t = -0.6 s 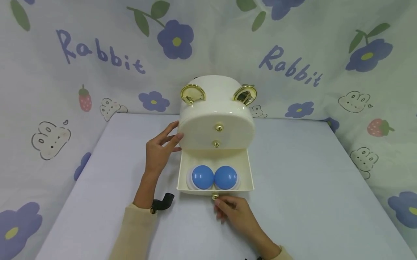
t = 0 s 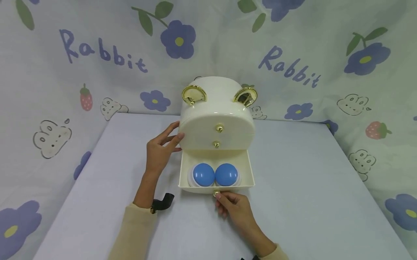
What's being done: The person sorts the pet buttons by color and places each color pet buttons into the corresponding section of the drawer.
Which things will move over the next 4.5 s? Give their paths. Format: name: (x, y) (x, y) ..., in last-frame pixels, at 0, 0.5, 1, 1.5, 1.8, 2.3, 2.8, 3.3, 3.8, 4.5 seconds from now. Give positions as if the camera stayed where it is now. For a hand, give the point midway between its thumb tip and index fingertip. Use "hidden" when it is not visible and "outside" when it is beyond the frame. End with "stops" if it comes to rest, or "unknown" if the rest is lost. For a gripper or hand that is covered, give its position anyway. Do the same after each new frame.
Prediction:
cream drawer with gold knob: (216, 178) (216, 174) (216, 171) (217, 169) (217, 168) (216, 166) (216, 165) (216, 163) (216, 162) (215, 158)
right hand: (208, 199) (208, 195) (208, 190) (209, 186) (209, 185) (209, 182) (209, 180) (209, 178) (209, 177) (207, 171)

